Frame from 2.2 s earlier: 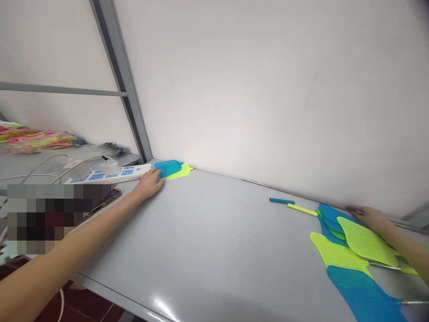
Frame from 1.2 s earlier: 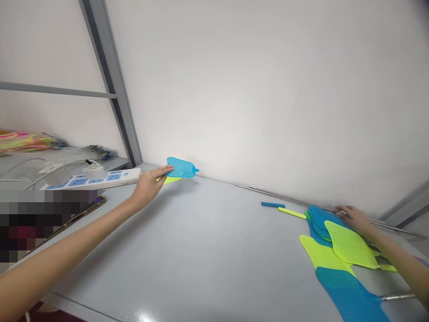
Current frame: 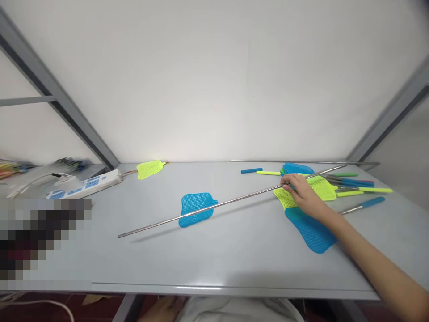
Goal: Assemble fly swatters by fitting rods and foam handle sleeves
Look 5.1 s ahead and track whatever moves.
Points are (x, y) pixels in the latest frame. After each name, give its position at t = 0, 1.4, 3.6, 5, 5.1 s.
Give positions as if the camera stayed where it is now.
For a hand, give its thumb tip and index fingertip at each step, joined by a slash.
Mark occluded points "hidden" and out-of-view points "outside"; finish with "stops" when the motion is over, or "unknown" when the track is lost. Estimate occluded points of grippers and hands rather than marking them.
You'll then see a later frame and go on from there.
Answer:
telescopic metal rod: (245, 197) (251, 196) (266, 194) (274, 206) (274, 208)
right hand: (284, 186)/(282, 188) (286, 187)/(284, 189) (285, 190)/(284, 191) (266, 207)/(266, 211) (260, 212)/(260, 216)

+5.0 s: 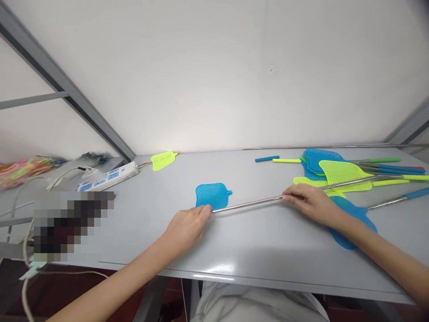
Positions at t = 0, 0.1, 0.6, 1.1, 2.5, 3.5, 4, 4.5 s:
telescopic metal rod: (295, 195) (295, 198) (292, 192) (289, 199) (289, 236) (292, 254) (297, 243) (272, 241)
left hand: (195, 221)/(206, 221) (201, 225)/(213, 224) (210, 205)/(211, 211) (215, 214)/(217, 222) (203, 234)/(201, 243) (215, 262)/(216, 276) (217, 238)/(214, 252) (204, 237)/(201, 251)
right hand: (286, 197)/(285, 201) (279, 202)/(279, 206) (284, 193)/(285, 198) (277, 201)/(276, 206) (293, 236)/(294, 252) (254, 258)/(265, 275) (282, 248)/(289, 261) unknown

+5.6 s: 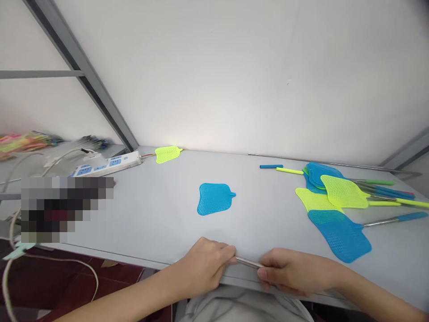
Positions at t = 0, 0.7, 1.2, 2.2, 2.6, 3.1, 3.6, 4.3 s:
blue fly swatter head: (215, 199) (218, 198) (220, 199) (217, 211) (217, 212) (216, 211) (212, 209) (216, 198)
telescopic metal rod: (258, 266) (269, 198) (260, 200) (260, 209) (259, 210) (259, 210) (259, 210) (260, 201)
left hand: (230, 258)/(226, 269) (224, 208)/(222, 179) (229, 211)/(229, 187) (229, 199)/(230, 188) (229, 197)/(229, 197) (219, 189)/(216, 194) (204, 186)/(203, 185) (217, 188)/(223, 186)
right hand: (259, 270)/(270, 294) (274, 202)/(265, 202) (265, 203)/(255, 202) (266, 212)/(256, 210) (267, 214)/(255, 207) (267, 214)/(255, 208) (267, 214)/(255, 208) (267, 207)/(257, 198)

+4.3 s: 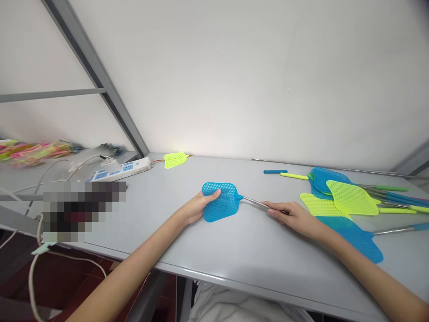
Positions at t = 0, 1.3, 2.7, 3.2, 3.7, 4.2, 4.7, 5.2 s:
blue fly swatter head: (221, 201) (225, 209) (227, 216) (228, 215) (221, 206) (214, 199) (214, 201) (213, 206)
telescopic metal rod: (264, 206) (268, 218) (271, 227) (271, 225) (266, 207) (261, 186) (256, 191) (257, 200)
left hand: (221, 191)/(227, 191) (232, 207)/(232, 207) (235, 214)/(236, 214) (235, 212)/(236, 210) (225, 196)/(230, 195) (216, 187)/(222, 186) (216, 189)/(222, 189) (218, 191)/(222, 193)
right hand: (271, 211)/(261, 202) (278, 224)/(272, 235) (277, 231)/(265, 236) (276, 230)/(265, 233) (289, 211)/(284, 215) (315, 181)/(311, 186) (295, 189)/(292, 190) (270, 170)/(269, 167)

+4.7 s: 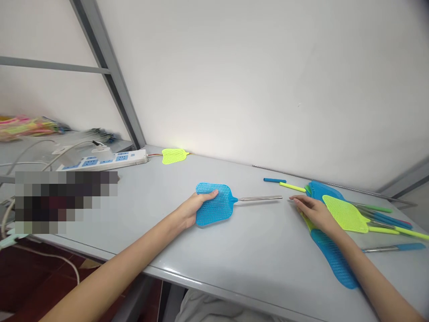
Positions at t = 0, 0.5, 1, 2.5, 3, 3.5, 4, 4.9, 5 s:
blue fly swatter head: (215, 204) (214, 209) (215, 207) (212, 198) (210, 199) (210, 200) (199, 198) (204, 204) (204, 205)
telescopic metal rod: (260, 199) (260, 207) (264, 217) (266, 217) (267, 216) (268, 213) (257, 201) (254, 220) (254, 221)
blue foam handle sleeve: (274, 181) (272, 179) (284, 171) (304, 229) (304, 226) (307, 223) (293, 205) (276, 227) (276, 227)
left hand: (219, 192)/(223, 192) (222, 194)/(224, 197) (222, 197)/(215, 189) (248, 210)/(249, 215) (248, 209)/(250, 214) (247, 209)/(248, 214) (245, 203)/(240, 206) (252, 222)/(244, 223) (252, 223)/(245, 224)
right hand: (295, 200)/(290, 200) (271, 178)/(270, 175) (280, 172)/(276, 169) (299, 229)/(289, 226) (299, 226)/(290, 224) (298, 221)/(292, 222) (297, 194)/(287, 197) (272, 225)/(268, 235) (272, 225)/(269, 236)

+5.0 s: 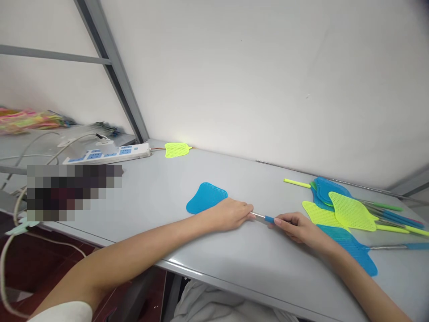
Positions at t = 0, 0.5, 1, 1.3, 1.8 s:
blue fly swatter head: (206, 199) (206, 206) (205, 212) (205, 213) (207, 206)
telescopic metal rod: (257, 216) (259, 221) (260, 225) hidden hidden
blue foam handle sleeve: (279, 223) (278, 228) (276, 231) (273, 231) (269, 225)
left hand: (255, 218)/(247, 219) (257, 226)/(251, 224) (258, 230)/(254, 230) (255, 232)/(255, 231) (255, 226)/(252, 226)
right hand: (275, 220)/(272, 231) (276, 221)/(271, 234) (271, 222)/(269, 238) (268, 222)/(268, 238) (266, 218)/(263, 233)

